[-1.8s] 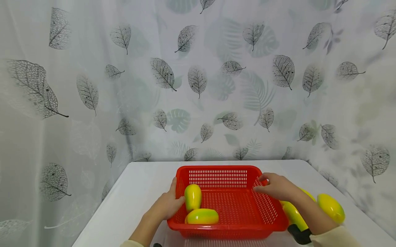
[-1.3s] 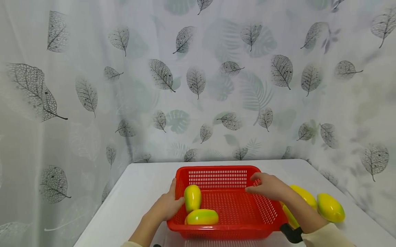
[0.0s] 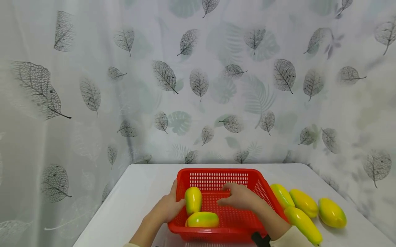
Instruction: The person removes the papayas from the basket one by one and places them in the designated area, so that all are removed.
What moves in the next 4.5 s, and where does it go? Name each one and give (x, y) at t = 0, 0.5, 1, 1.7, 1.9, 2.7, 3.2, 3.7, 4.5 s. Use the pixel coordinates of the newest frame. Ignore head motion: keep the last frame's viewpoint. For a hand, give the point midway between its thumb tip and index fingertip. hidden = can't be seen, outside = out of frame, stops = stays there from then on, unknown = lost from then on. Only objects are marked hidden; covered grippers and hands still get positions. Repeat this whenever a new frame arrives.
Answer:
yellow-green papaya: (202, 221) (202, 221) (202, 221) (201, 222) (201, 221) (201, 221) (203, 220) (210, 216) (220, 210)
right hand: (221, 199) (212, 205) (205, 212) (199, 218) (198, 220) (199, 222) (202, 219) (207, 213) (217, 208)

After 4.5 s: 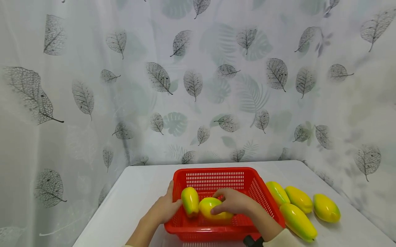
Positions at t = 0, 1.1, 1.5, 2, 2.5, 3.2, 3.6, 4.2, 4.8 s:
yellow-green papaya: (216, 209) (226, 206) (227, 205) (230, 206) (235, 204) (241, 199) (248, 196) (254, 195) (260, 192)
right hand: (213, 207) (224, 203) (225, 202) (228, 201) (232, 200) (239, 194) (246, 191) (252, 189) (259, 185)

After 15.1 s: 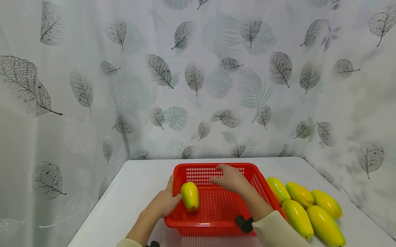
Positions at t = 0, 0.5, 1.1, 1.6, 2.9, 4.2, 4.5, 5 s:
yellow-green papaya: (190, 196) (190, 196) (190, 196) (190, 196) (191, 198) (199, 204) (202, 201) (210, 197)
right hand: (215, 176) (208, 177) (200, 179) (197, 182) (188, 190) (192, 199) (195, 195) (203, 189)

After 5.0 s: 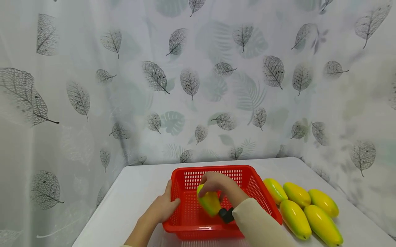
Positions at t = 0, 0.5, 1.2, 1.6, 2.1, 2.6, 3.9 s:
yellow-green papaya: (209, 200) (217, 197) (228, 194) (235, 192) (245, 191) (252, 189) (281, 186)
right hand: (201, 192) (210, 189) (221, 185) (229, 182) (239, 181) (246, 178) (274, 172)

